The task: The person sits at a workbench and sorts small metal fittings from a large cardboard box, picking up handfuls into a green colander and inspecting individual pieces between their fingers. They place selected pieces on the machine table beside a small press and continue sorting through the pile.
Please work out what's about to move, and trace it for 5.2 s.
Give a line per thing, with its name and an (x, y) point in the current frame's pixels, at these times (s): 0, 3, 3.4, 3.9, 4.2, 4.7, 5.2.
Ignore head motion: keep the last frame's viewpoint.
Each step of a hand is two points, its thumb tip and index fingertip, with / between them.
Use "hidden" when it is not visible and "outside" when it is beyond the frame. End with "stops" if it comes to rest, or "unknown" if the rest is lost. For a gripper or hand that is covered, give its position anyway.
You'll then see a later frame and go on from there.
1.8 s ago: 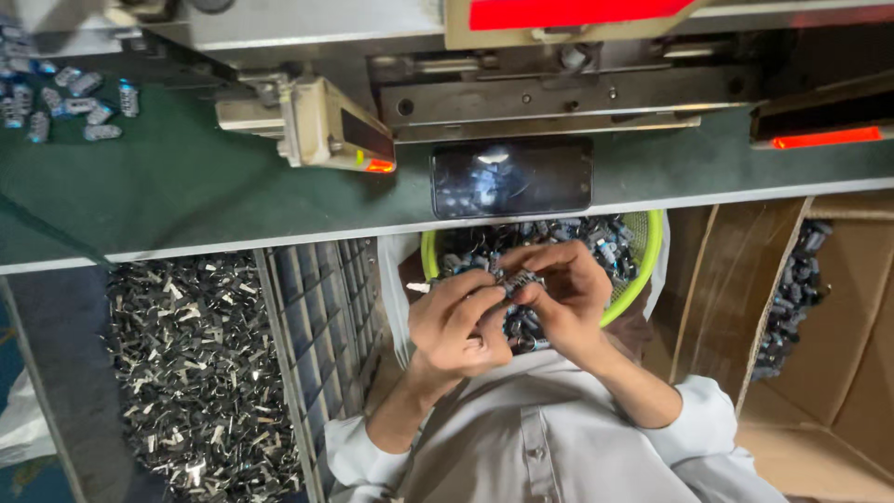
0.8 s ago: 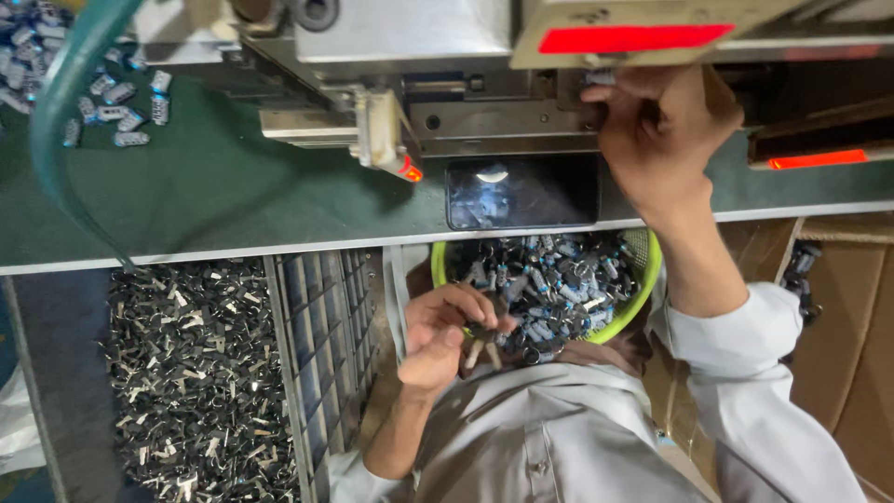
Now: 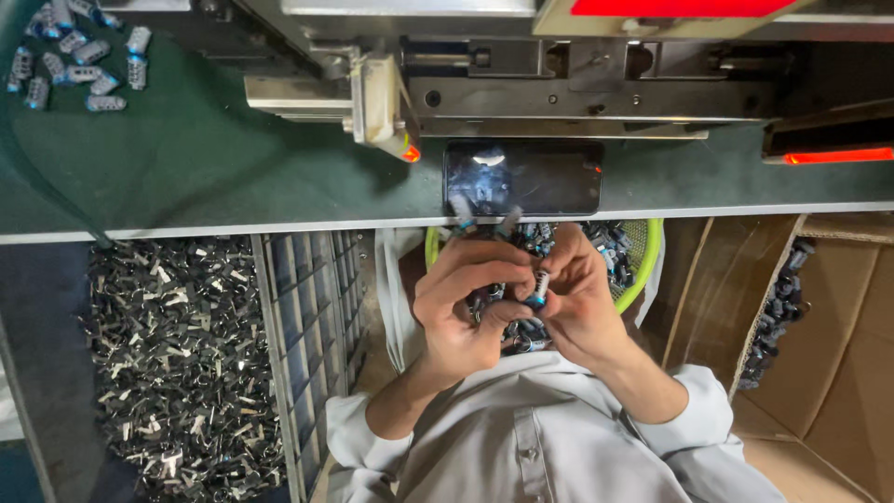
small grey and blue fitting: hidden hidden hidden (490, 280) (498, 264) (550, 253) (612, 45)
left hand: (525, 298)/(513, 271) (431, 258)/(435, 255) (475, 285)/(477, 296) (477, 309)/(468, 292) (478, 275)/(470, 264) (287, 299)/(296, 304) (480, 280)/(481, 271)
right hand: (549, 298)/(550, 267) (505, 69)/(508, 33) (594, 55)/(592, 41) (496, 272)/(493, 262) (508, 265)/(520, 257) (556, 237)/(574, 245) (628, 47)/(636, 58)

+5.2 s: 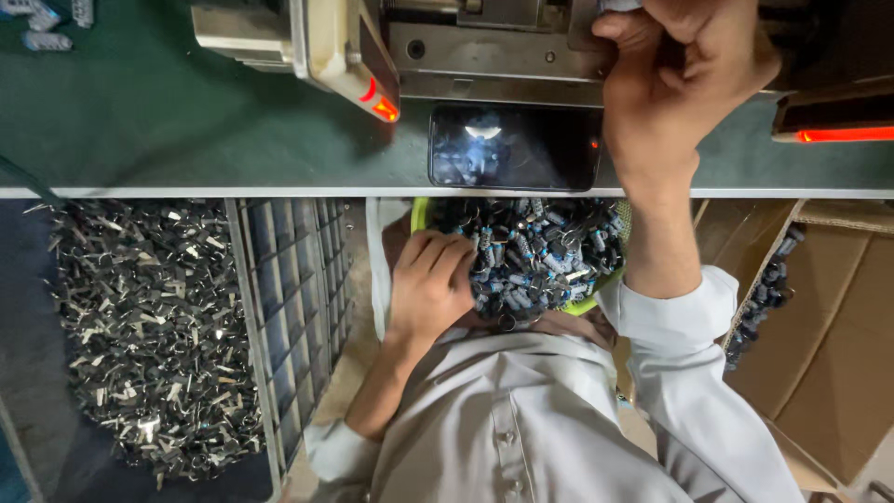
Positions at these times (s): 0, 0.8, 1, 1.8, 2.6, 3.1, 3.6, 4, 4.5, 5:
small grey and blue fitting: (619, 4) (585, 23) (585, 23) hidden hidden hidden hidden hidden hidden hidden
small grey and blue fitting: hidden (494, 267) (549, 259) (547, 234) (609, 15) (609, 15) hidden hidden hidden hidden
small grey and blue fitting: hidden hidden hidden hidden hidden (513, 249) (532, 245) (617, 8) (595, 18) (577, 26)
left hand: (466, 256)/(467, 246) (480, 267)/(478, 258) (489, 264)/(487, 256) (463, 264)/(463, 255) (438, 292)/(463, 294) (478, 268)/(483, 255) (261, 357)/(314, 377) (467, 264)/(467, 248) (495, 251)/(498, 247) (500, 265)/(508, 258)
right hand: (637, 4)/(645, 17) (510, 261)/(499, 243) (527, 265)/(521, 242) (542, 241)/(560, 215) (612, 141)/(607, 127) (517, 256)/(523, 243) (542, 227)/(560, 230) outside/(651, 6) (553, 232)/(545, 216) (525, 267)/(536, 248)

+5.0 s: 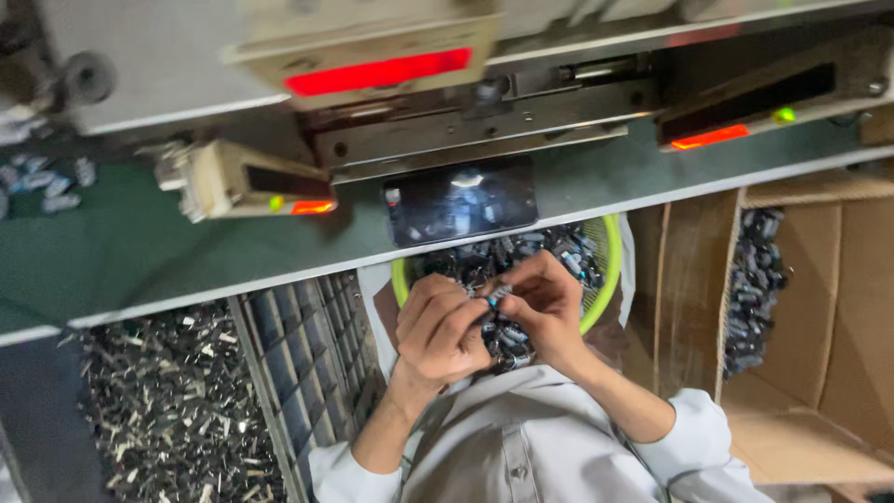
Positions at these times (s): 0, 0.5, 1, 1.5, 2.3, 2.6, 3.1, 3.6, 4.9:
small grey and blue fitting: (496, 296) (553, 208) hidden hidden hidden hidden hidden hidden hidden
small grey and blue fitting: hidden hidden hidden (473, 301) (494, 278) (483, 298) (494, 323) (549, 205) (483, 92)
left hand: (477, 307)/(480, 299) (426, 304)/(433, 285) (428, 319)/(454, 326) (459, 310)/(446, 297) (293, 493)/(276, 468) (435, 327)/(411, 330) (494, 339)/(480, 307) (460, 314)/(441, 280) (493, 304)/(487, 294)
right hand: (507, 303)/(514, 283) (544, 213)/(582, 186) (517, 79)/(495, 78) (479, 302)/(470, 285) (491, 277)/(499, 264) (483, 312)/(477, 277) (500, 319)/(494, 297) (542, 219)/(547, 213) (512, 291)/(525, 277)

